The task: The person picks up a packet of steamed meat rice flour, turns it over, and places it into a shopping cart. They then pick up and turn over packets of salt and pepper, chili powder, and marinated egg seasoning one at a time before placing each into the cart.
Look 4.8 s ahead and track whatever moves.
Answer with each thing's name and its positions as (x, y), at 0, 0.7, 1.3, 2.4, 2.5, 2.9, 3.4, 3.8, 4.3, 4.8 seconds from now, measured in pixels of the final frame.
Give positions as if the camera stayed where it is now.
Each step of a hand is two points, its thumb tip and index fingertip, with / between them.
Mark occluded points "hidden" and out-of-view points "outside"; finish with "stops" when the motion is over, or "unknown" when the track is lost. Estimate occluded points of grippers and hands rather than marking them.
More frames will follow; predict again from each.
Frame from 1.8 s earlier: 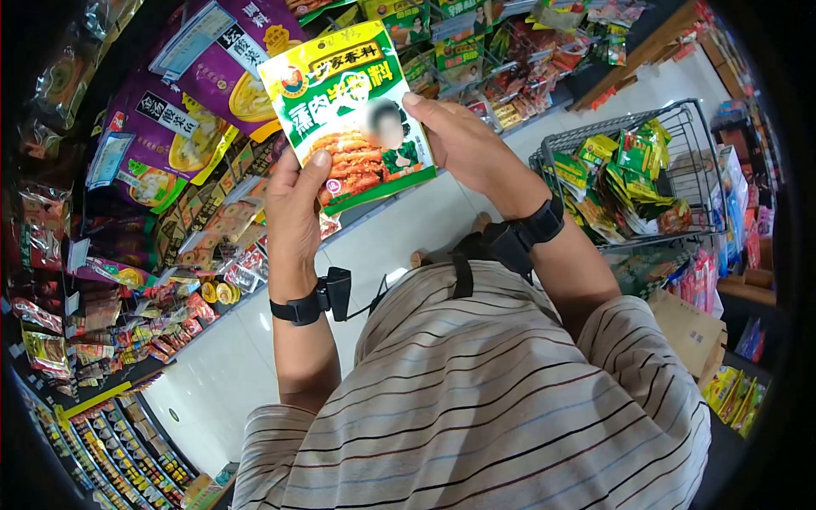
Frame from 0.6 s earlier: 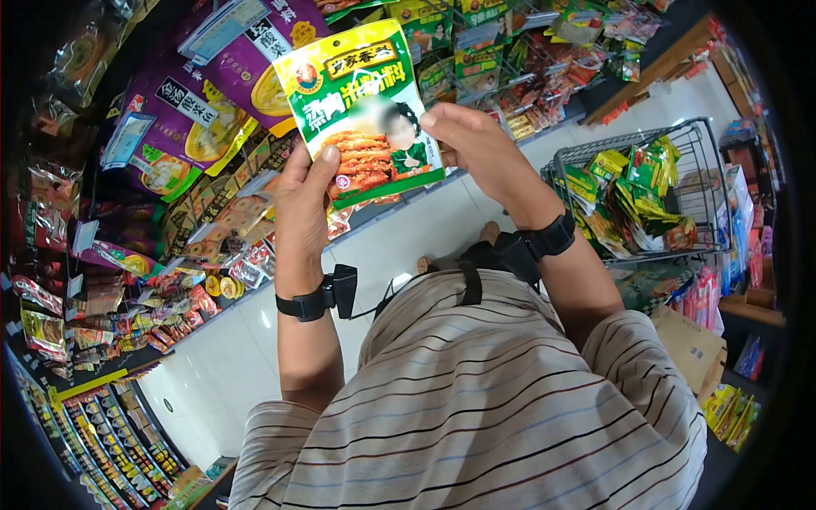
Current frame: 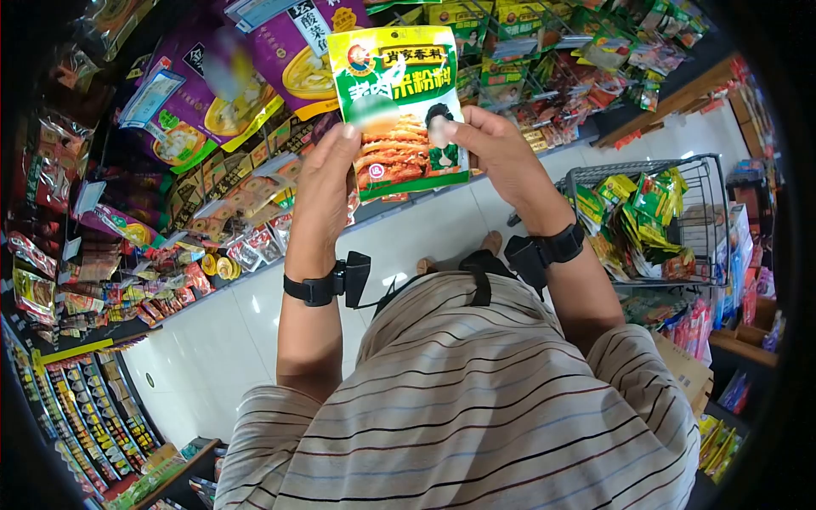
steamed meat rice flour packet: (399, 112) (398, 114) (385, 76) (416, 26) (414, 26) (401, 21) (416, 33) (422, 16) outside outside
left hand: (349, 128)/(370, 126) (352, 119)/(373, 120) (358, 99)/(364, 82) (398, 30)/(400, 25) (396, 31)/(397, 26) (385, 29)/(384, 20) (387, 34)/(393, 28) (389, 14)/(397, 4) outside outside
right hand: (449, 123)/(447, 137) (442, 115)/(437, 123) (437, 85)/(428, 91) outside outside outside outside outside outside outside

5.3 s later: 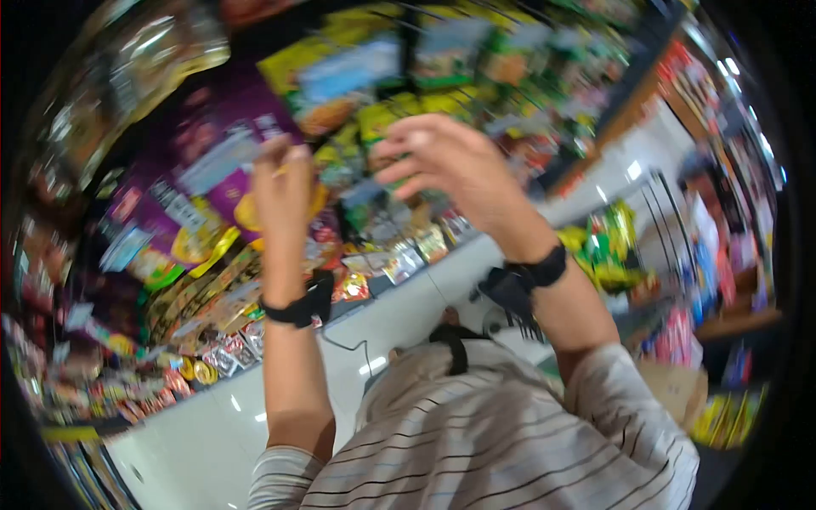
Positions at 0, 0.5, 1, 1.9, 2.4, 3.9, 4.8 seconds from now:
salt and pepper packet: hidden (567, 241) (567, 241) (567, 241) (567, 241) (567, 246) (624, 226)
left hand: (297, 151)/(285, 139) (426, 257)/(422, 274) (509, 296)/(503, 293) (541, 307)/(533, 311) (536, 315)/(525, 321) (535, 321)/(525, 327) (541, 305)/(534, 306)
right hand: (420, 132)/(393, 133) (493, 280)/(482, 287) (577, 286)/(566, 290) (598, 232)/(593, 234) (581, 234)/(577, 226) (580, 242)/(576, 241) (633, 214)/(635, 215)

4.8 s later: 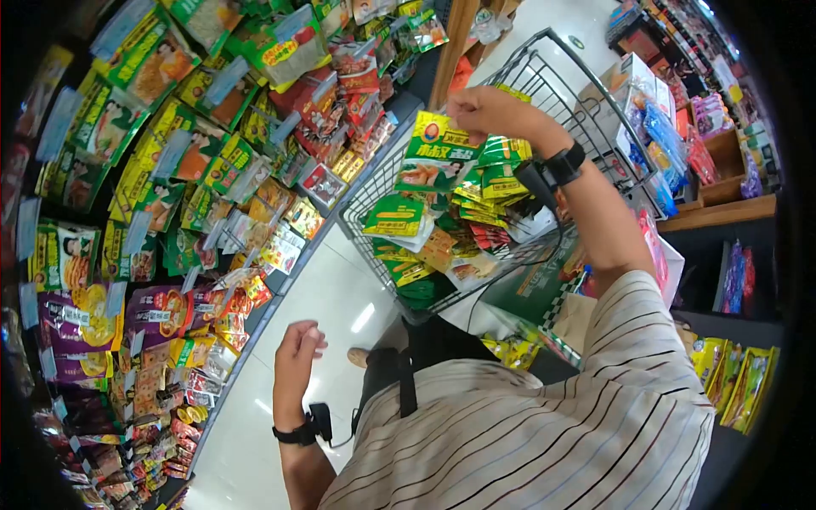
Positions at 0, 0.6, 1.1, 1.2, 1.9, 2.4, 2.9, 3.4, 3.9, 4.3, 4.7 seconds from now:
salt and pepper packet: (440, 153) (233, 357) (178, 396) (182, 398) (197, 422) (200, 423) (212, 419) (214, 397) (254, 363) (261, 328) (274, 303)
left hand: (313, 331)/(317, 326) (229, 391)/(234, 369) (173, 430)/(175, 409) (175, 430)/(179, 412) (195, 436)/(193, 420) (197, 436)/(198, 421) (210, 434)/(210, 417) (210, 413)/(212, 396) (238, 377)/(242, 362) (240, 343)/(246, 329) (249, 319)/(250, 303)
right hand: (457, 124)/(463, 124) (185, 357)/(203, 335) (152, 408)/(163, 379) (177, 414)/(185, 394) (200, 435)/(199, 423) (204, 439)/(200, 426) (218, 431)/(216, 422) (222, 408)/(228, 404) (262, 365)/(264, 364) (272, 325)/(277, 328) (289, 298)/(294, 303)

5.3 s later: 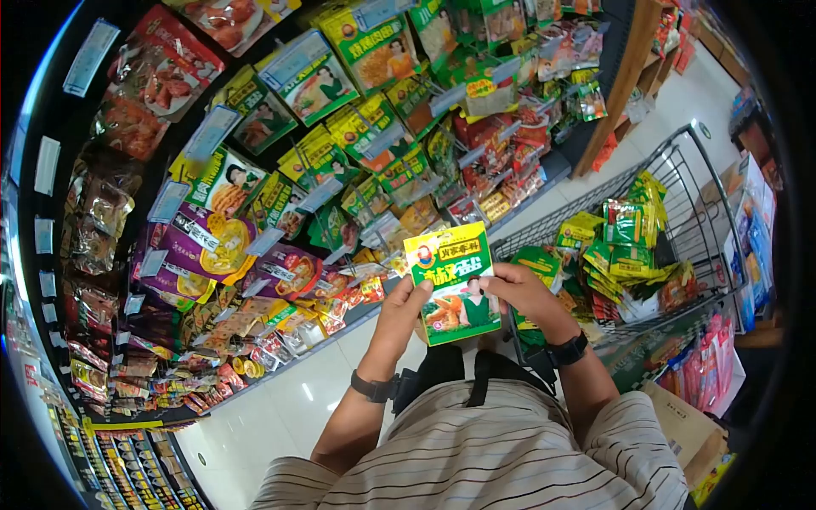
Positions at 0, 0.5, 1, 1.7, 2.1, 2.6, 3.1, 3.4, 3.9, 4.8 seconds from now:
salt and pepper packet: (453, 283) (407, 277) (379, 272) (322, 225) (281, 213) (256, 202) (246, 175) (243, 170) (257, 202) (242, 220)
left hand: (427, 284)/(434, 275) (380, 276)/(389, 268) (349, 274)/(357, 261) (293, 232)/(300, 212) (248, 217)/(262, 203) (233, 206)/(245, 195) (223, 201)/(227, 183) (218, 196)/(224, 180) (242, 200)/(256, 190) (244, 201)/(281, 191)
right hand: (483, 281)/(477, 288) (432, 274)/(428, 278) (401, 270)/(397, 275) (354, 215)/(348, 218) (303, 199)/(309, 206) (272, 184)/(279, 191) (265, 163)/(276, 170) (266, 156)/(277, 163) (263, 207)/(269, 199) (254, 278)/(237, 242)

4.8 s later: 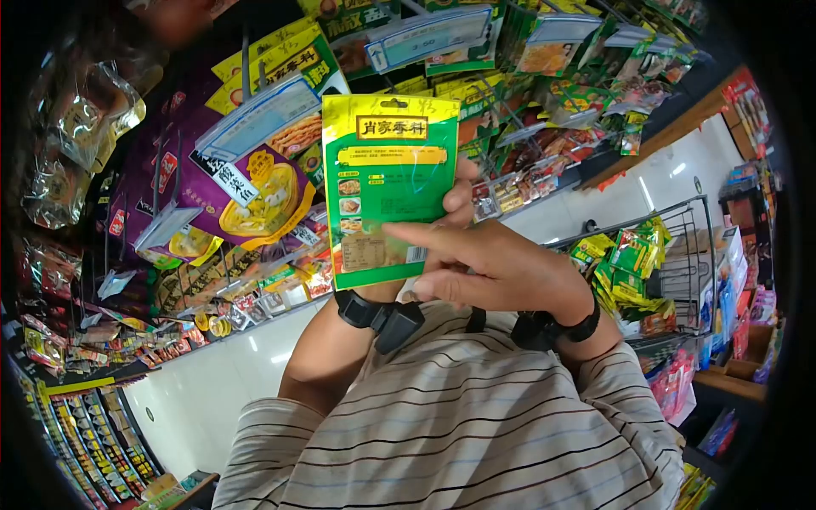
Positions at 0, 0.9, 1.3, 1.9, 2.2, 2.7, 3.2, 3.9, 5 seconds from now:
salt and pepper packet: (389, 189) (425, 154) (417, 99) (412, 97) (406, 55) (376, 35) stops
left hand: (407, 162)/(472, 169) (386, 135)/(392, 122) (370, 75)/(377, 68) (365, 68)/(376, 74) (365, 125)/(345, 98) (405, 206)/(397, 180) (472, 239)/(472, 225) (575, 316)/(568, 307) (525, 340)/(515, 331)
right hand: (424, 292)/(389, 228) (452, 126)/(434, 117) (455, 60)/(438, 54) (453, 56)/(437, 55) (428, 12)/(415, 26) (396, 40)/(400, 29) (486, 148)/(474, 134) (610, 305)/(600, 307) (645, 296)/(643, 294)

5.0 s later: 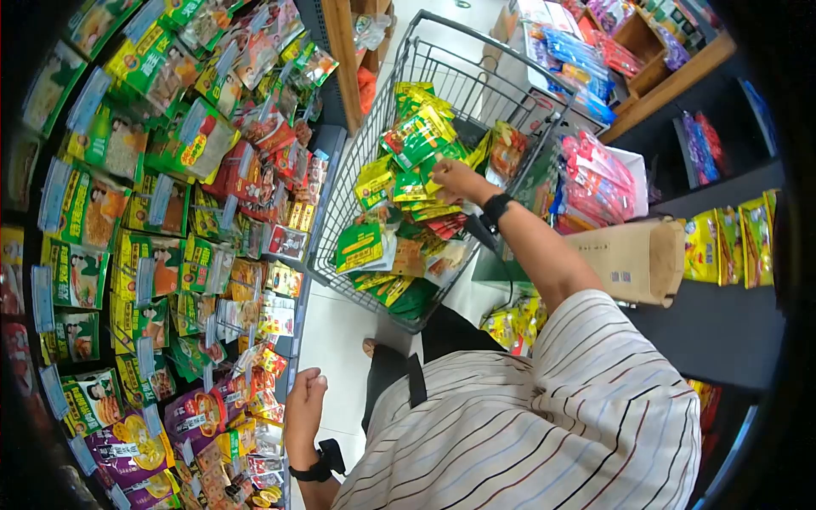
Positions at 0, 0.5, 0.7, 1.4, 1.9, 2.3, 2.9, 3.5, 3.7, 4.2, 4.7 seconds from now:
chili powder packet: (417, 136) (415, 136) (414, 136) (415, 132) (406, 190) (309, 371) (297, 401) (252, 433) (241, 443) stops
left hand: (321, 380)/(317, 373) (385, 337)/(376, 339) (388, 332)/(378, 336) (391, 336)/(383, 338) (374, 340)/(343, 318) (313, 401)/(306, 392) (266, 457)/(279, 441) (267, 493)/(259, 476) (262, 503)/(252, 487) stops
right hand: (433, 178)/(433, 176) (436, 121)/(433, 110) (431, 116)/(424, 105) (435, 119)/(435, 119) (419, 148)/(420, 156) (353, 401)/(358, 395) (344, 436)/(338, 418) (280, 476)/(274, 467) (273, 482)/(270, 471) (270, 486)/(274, 479) (271, 478)/(275, 472)

